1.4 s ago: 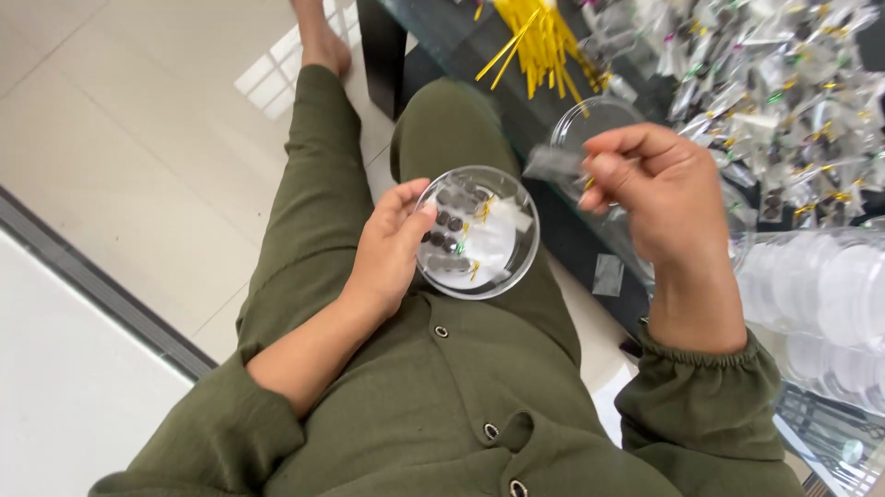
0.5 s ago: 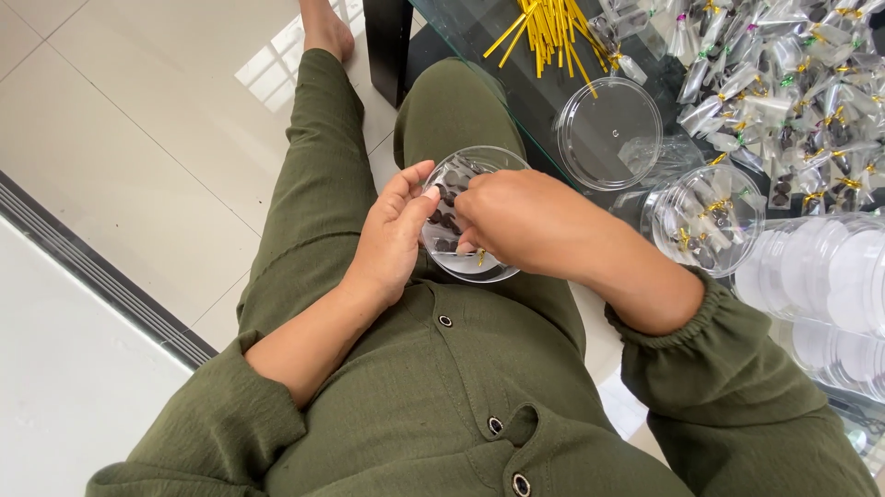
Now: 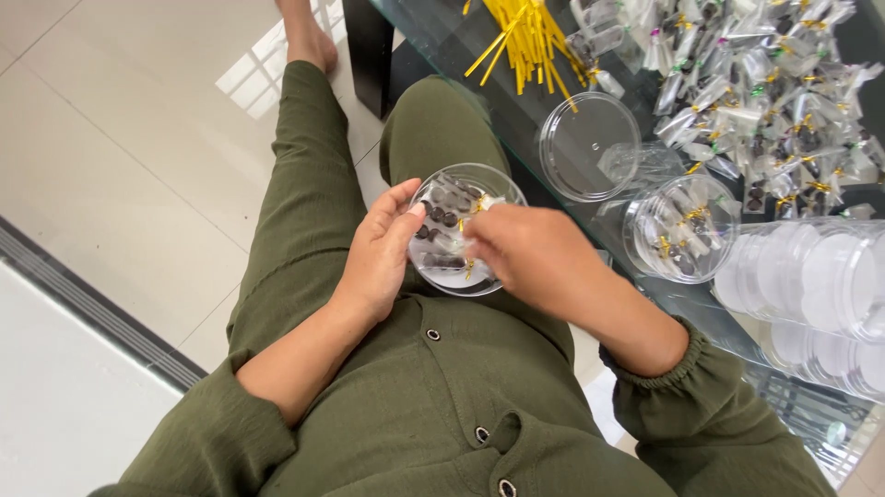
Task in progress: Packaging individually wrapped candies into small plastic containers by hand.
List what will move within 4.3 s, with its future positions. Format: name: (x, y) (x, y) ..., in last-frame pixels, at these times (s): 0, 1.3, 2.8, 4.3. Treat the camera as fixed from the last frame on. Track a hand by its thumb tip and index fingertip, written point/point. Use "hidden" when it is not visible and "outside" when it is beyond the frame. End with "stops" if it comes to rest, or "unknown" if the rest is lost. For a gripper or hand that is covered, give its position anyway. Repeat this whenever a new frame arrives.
clear round plastic container: (466, 229) (473, 227) (365, 183) (421, 176)
wrapped candy with gold tie: hidden (565, 152) (362, 165) hidden
left hand: (417, 211)/(419, 185) (422, 206)/(426, 178) (294, 154)/(310, 126) (380, 130)/(394, 115)
right hand: (478, 241)/(478, 232) (605, 121)/(590, 106) (576, 21)/(579, 12) (463, 161)/(465, 153)

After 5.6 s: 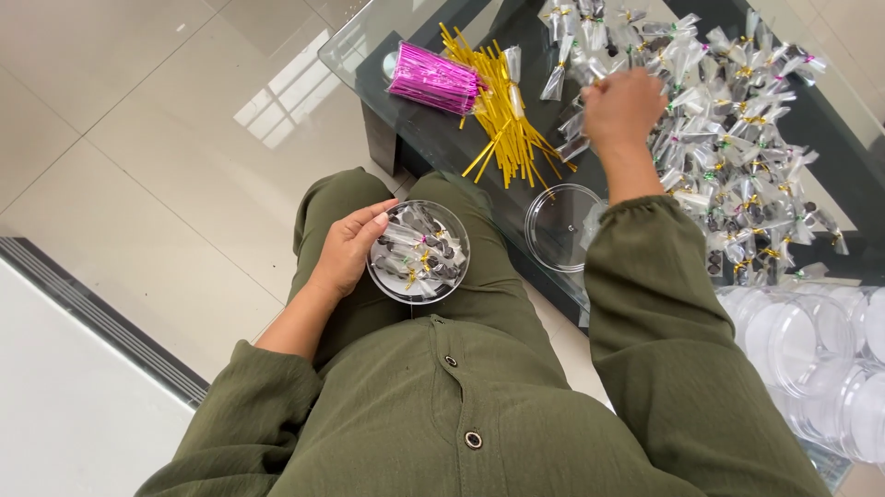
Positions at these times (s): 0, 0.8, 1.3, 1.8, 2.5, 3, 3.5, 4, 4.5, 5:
wrapped candy with gold tie: (595, 86) (409, 237) (421, 233) (424, 227) (424, 224) (426, 226) (423, 223) (423, 219) (425, 225) (424, 226)
wrapped candy with gold tie: (559, 66) (559, 66) (559, 66) (556, 68) (503, 171) (403, 281) (395, 266) (374, 262) (379, 261) (402, 269)
right hand: (584, 87)/(592, 94) (419, 229)/(413, 230) (492, 173)/(486, 160) (550, 89)/(546, 67) (497, 188)/(496, 168) (421, 280)/(416, 289) (418, 268)/(407, 261) (391, 276)/(384, 263) (370, 266)/(372, 255) (566, 131)/(567, 130)

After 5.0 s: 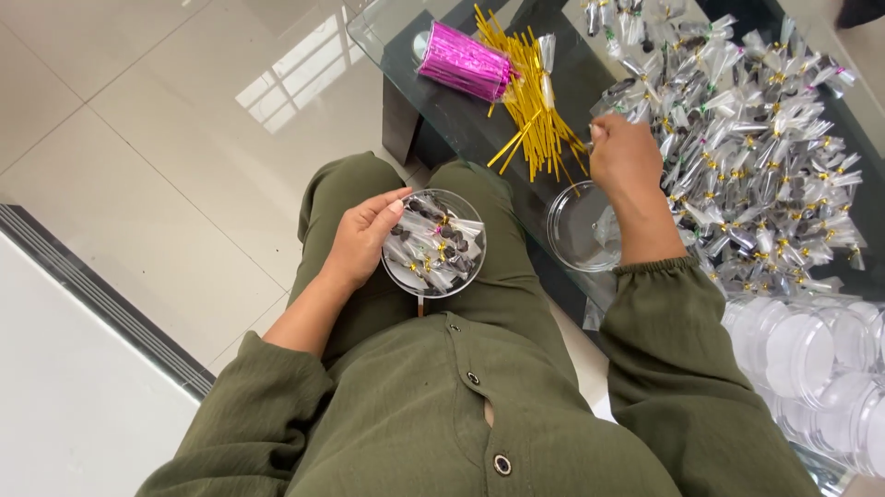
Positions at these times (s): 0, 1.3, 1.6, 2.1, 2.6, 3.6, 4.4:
clear round plastic lid: (588, 226) (588, 226) (588, 226) (585, 225) (584, 224) (432, 234) (435, 235)
wrapped candy with green tie: (603, 124) (423, 262) (425, 261) (425, 255) (427, 253) hidden hidden
left hand: (397, 208)/(412, 193) (396, 209)/(408, 195) (396, 210)/(410, 194) (397, 211)/(410, 192) (392, 214)/(405, 195) (393, 209)/(411, 187) (412, 228)/(411, 186)
right hand: (591, 132)/(591, 131) (444, 272)/(438, 264) (472, 235)/(468, 232) (539, 245)/(599, 194) (537, 245)/(593, 199) (421, 297)/(418, 211) (411, 297)/(417, 209)

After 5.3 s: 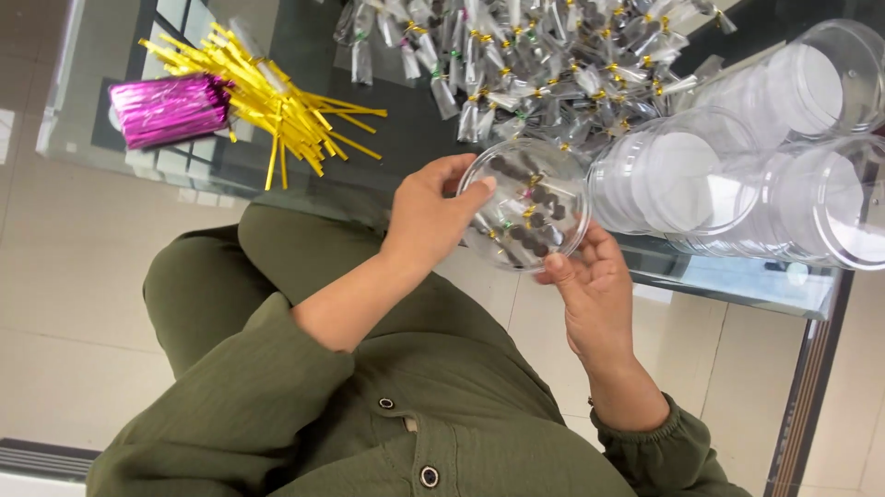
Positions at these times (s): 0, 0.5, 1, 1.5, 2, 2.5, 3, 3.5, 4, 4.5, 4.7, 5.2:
clear round plastic container: (523, 206) (541, 199) (545, 200) (548, 195) (557, 199) (567, 199) (584, 198) (603, 191) stops
clear round plastic lid: (526, 202) (545, 194) (551, 195) (554, 191) (563, 194) (573, 196) (590, 196) (608, 189) stops
clear round plastic container: (678, 173) (678, 173) (678, 173) (678, 173) (678, 173) (678, 173) (705, 188) (732, 200) (754, 201) (490, 260) (400, 280) (330, 305)
clear round plastic lid: (689, 168) (689, 168) (689, 168) (689, 168) (689, 168) (689, 168) (716, 184) (741, 198) (765, 198) (495, 267) (405, 278) (340, 305)
tall stack of clear containers: (802, 204) (802, 204) (802, 204) (802, 204) (794, 170) (798, 141) stops
short stack of clear containers: (629, 182) (629, 182) (629, 182) (629, 182) (629, 182) (629, 182) (655, 197) (687, 205) stops
left hand: (490, 184)/(473, 162) (516, 174)/(499, 155) (525, 191)/(474, 160) (522, 206)/(463, 179) (539, 218)/(486, 188) (553, 219)/(501, 189) (570, 216)/(515, 187) (583, 199)/(532, 171) (585, 206)/(536, 175) (401, 220)/(497, 222) (335, 263)/(413, 224) (265, 280)/(351, 251)
right hand: (548, 254)/(572, 218) (565, 243)/(585, 218) (696, 227)/(663, 242) (646, 250)/(746, 273) (694, 210)/(787, 219) (765, 235)/(754, 223) (733, 218)/(742, 207) (708, 236)/(821, 216) (680, 227)/(794, 205) (483, 345)/(545, 246) (405, 380)/(431, 250) (343, 379)/(337, 285)

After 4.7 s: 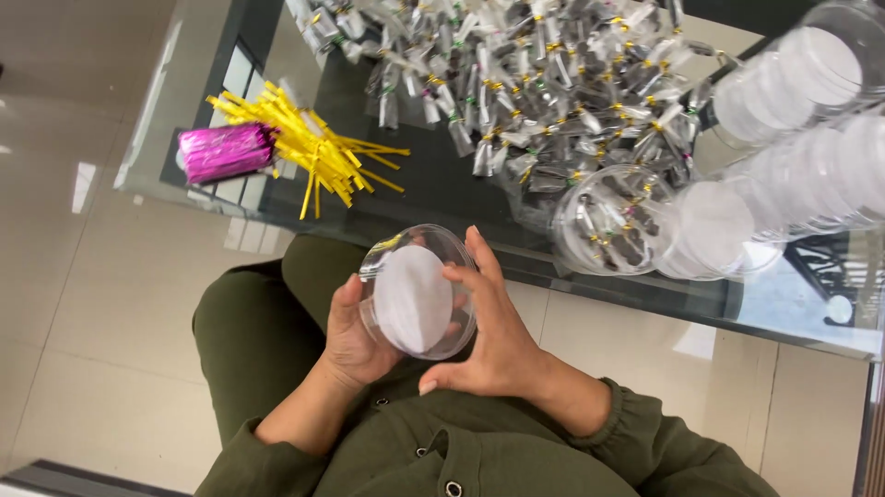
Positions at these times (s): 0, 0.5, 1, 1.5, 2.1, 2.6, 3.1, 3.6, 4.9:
clear round plastic container: (416, 293) (351, 316) (312, 328) (320, 305) (334, 299) (344, 301) (346, 293) (337, 294) (335, 292)
clear round plastic lid: (420, 290) (364, 313) (433, 220) (423, 242) stops
wrapped candy with green tie: hidden hidden hidden hidden (421, 123) (354, 277) (304, 320) (328, 320) (324, 318)
left hand: (356, 274)/(430, 244) (294, 291)/(373, 267) (241, 317)/(328, 285) (250, 299)/(316, 272) (262, 295)/(290, 259) (288, 305)/(298, 262) (297, 300)/(302, 259) (285, 299)/(295, 258) (279, 296)/(299, 254)
right hand: (418, 392)/(446, 265) (359, 392)/(358, 296) (417, 277)/(431, 200) (404, 167)/(403, 143) (420, 140)/(431, 110) (346, 292)/(348, 270) (305, 316)/(314, 307) (330, 213)/(339, 214) (440, 134)/(432, 112)

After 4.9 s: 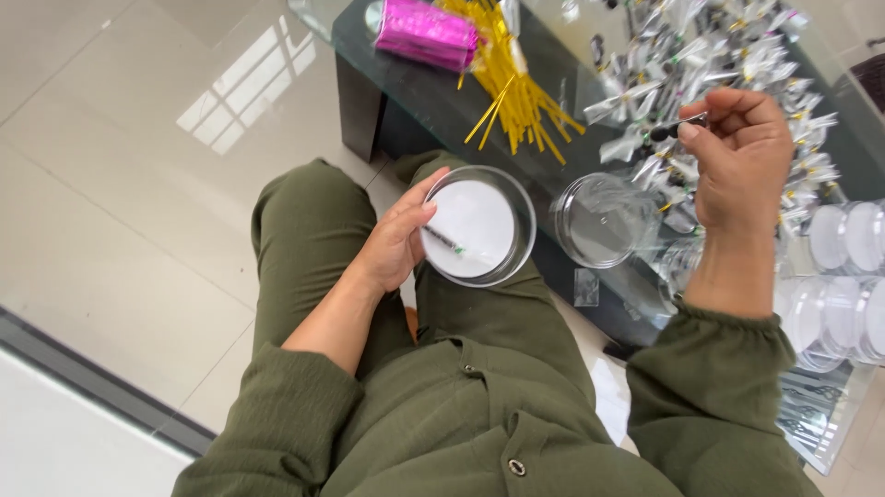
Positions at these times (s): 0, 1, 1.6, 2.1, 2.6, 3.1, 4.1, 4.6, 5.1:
wrapped candy with green tie: (687, 127) (455, 223) (458, 221) (457, 229) stops
wrapped candy with gold tie: hidden hidden hidden hidden (627, 33) (636, 19) (473, 218) stops
wrapped candy with gold tie: hidden hidden hidden hidden hidden hidden hidden outside (585, 70)
right hand: (680, 130)/(699, 106) (452, 254)/(447, 242) (466, 235)/(461, 222) (492, 191)/(486, 178) (600, 67)/(598, 54) (628, 43)/(626, 13) (559, 56)/(556, 56) outside (582, 88)/(584, 48)

